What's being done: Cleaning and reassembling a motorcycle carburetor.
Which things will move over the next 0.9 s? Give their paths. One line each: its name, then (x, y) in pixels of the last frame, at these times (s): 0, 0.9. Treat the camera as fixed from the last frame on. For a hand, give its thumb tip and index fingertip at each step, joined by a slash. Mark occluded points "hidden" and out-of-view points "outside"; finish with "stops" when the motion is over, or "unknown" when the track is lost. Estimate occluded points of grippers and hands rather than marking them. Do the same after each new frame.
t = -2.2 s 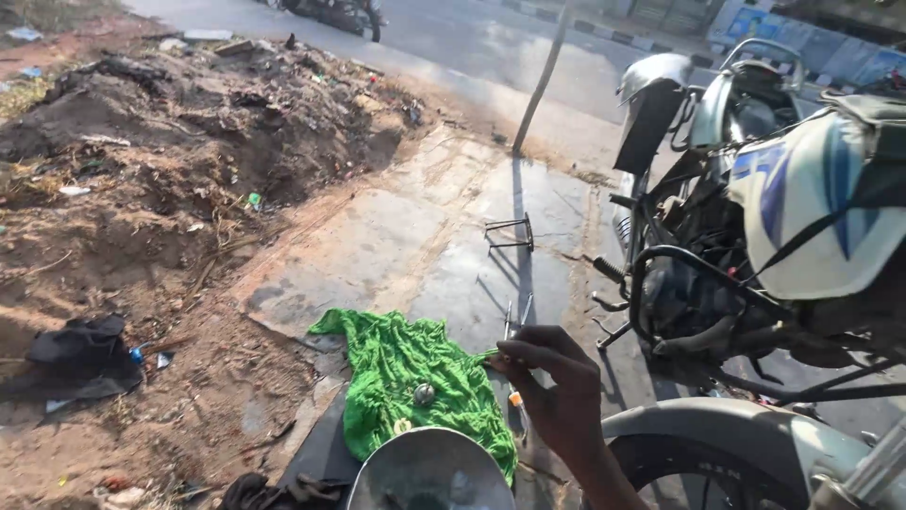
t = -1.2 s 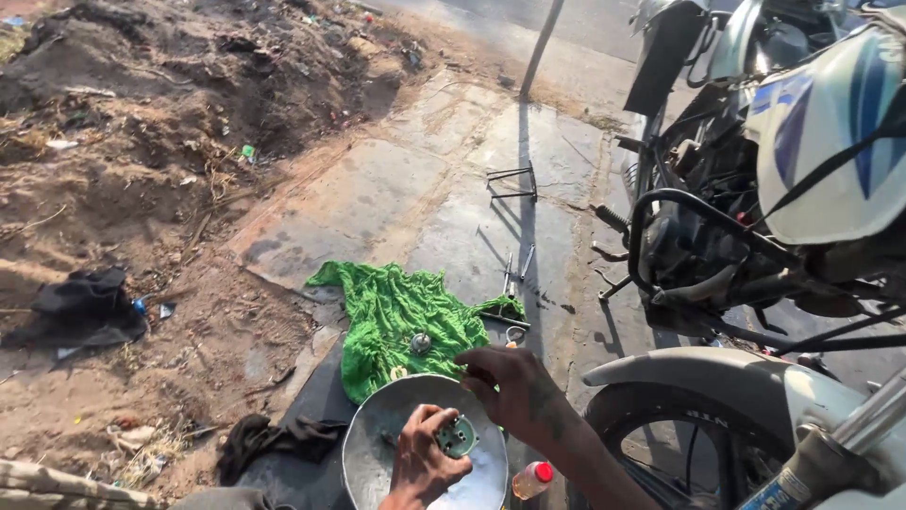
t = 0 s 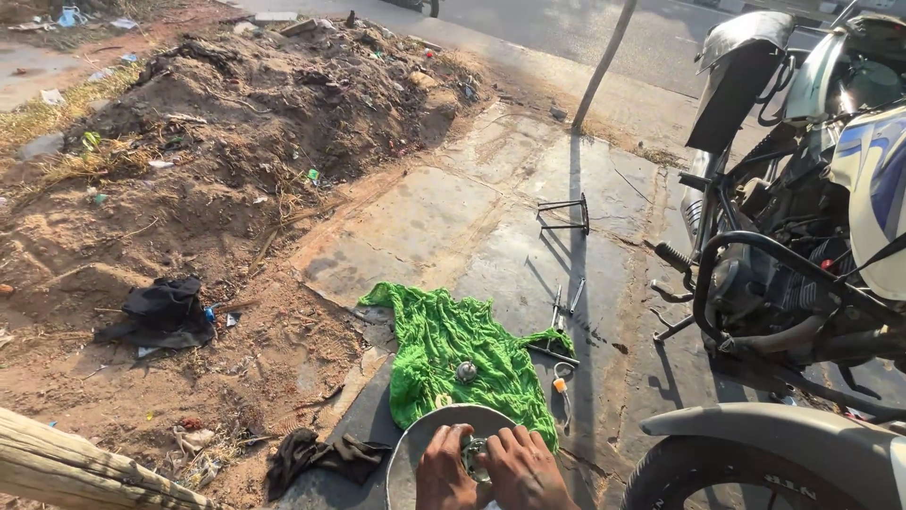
left hand: (480, 468)/(466, 426) (499, 467)/(478, 421)

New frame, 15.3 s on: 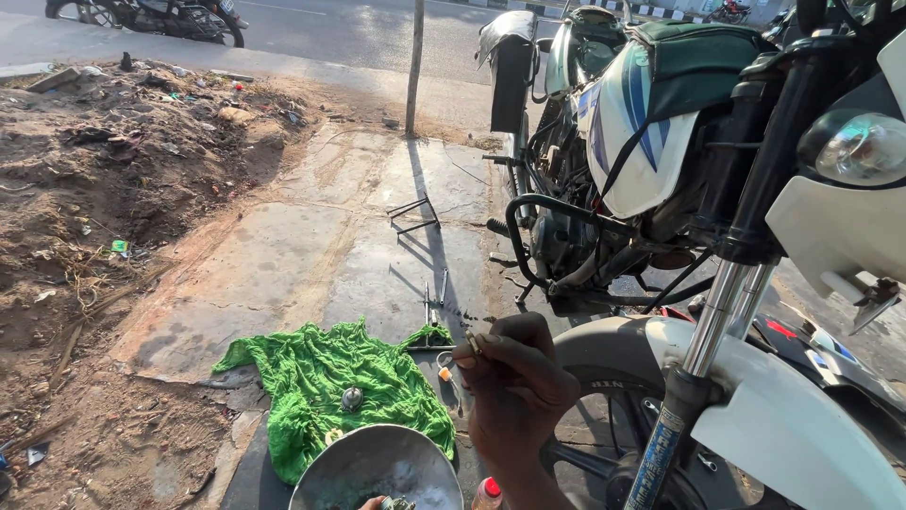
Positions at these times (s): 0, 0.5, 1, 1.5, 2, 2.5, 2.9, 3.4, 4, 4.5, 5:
metal carburetor body: hidden hidden (386, 459) (329, 423) (326, 432) (330, 431) (333, 425) (368, 430) (355, 450) (283, 455) (177, 459)
small brass jet: (473, 343) (431, 361) (396, 358) (364, 416) (352, 426) (350, 424) (349, 422) hidden hidden hidden hidden
right hand: (465, 357)/(484, 341) (416, 381)/(439, 361) (407, 367)/(410, 353) (371, 430)/(369, 416) (364, 434)/(362, 421) (358, 435)/(361, 426) (353, 437)/(359, 425) (409, 489)/(436, 475) outside unknown

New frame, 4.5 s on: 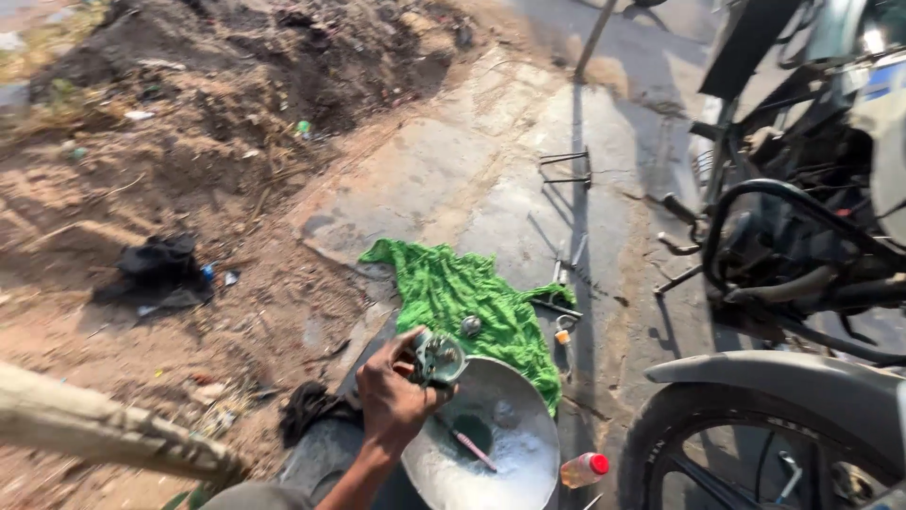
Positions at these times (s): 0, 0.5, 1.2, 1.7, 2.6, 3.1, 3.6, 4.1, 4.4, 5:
metal carburetor body: (439, 358) (367, 328) (383, 328) (408, 340) (368, 355) (424, 368) (421, 364) (433, 365) stops
orange-handled screwdriver: hidden hidden (402, 469) (408, 463) outside (413, 503) (554, 412) (540, 428) stops
left hand: (450, 381)/(419, 329) (398, 350)/(347, 308) (409, 350)/(362, 308) (428, 361)/(389, 319) (394, 384)/(347, 334) (434, 391)/(409, 336) (455, 384)/(422, 340) (471, 373)/(434, 338) stops

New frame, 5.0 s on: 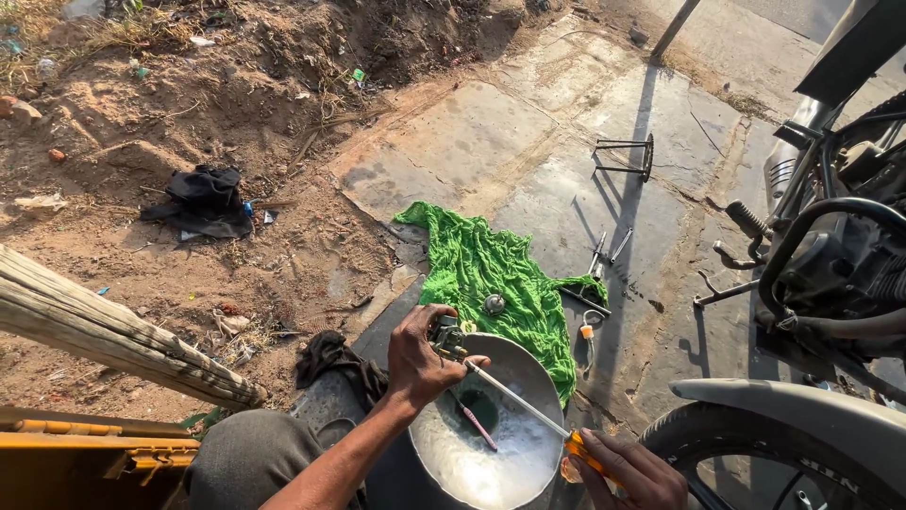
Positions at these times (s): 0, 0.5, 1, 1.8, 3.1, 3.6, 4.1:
metal carburetor body: (447, 339) (448, 340) (448, 343) (448, 354) (442, 364) stops
orange-handled screwdriver: (552, 425) (551, 426) (550, 426) (538, 438) (549, 412) (551, 417) (552, 424)
left hand: (489, 359)/(453, 314) (490, 364)/(454, 316) (487, 367)/(455, 320) (476, 377)/(455, 328) (449, 378)/(442, 345) (452, 379)/(442, 345) (459, 381)/(442, 342)
right hand: (581, 463)/(583, 431) (580, 463)/(583, 436) (578, 464)/(581, 434) (573, 477)/(577, 439) (607, 432)/(620, 423) (613, 438)/(626, 415) (613, 440)/(634, 416)

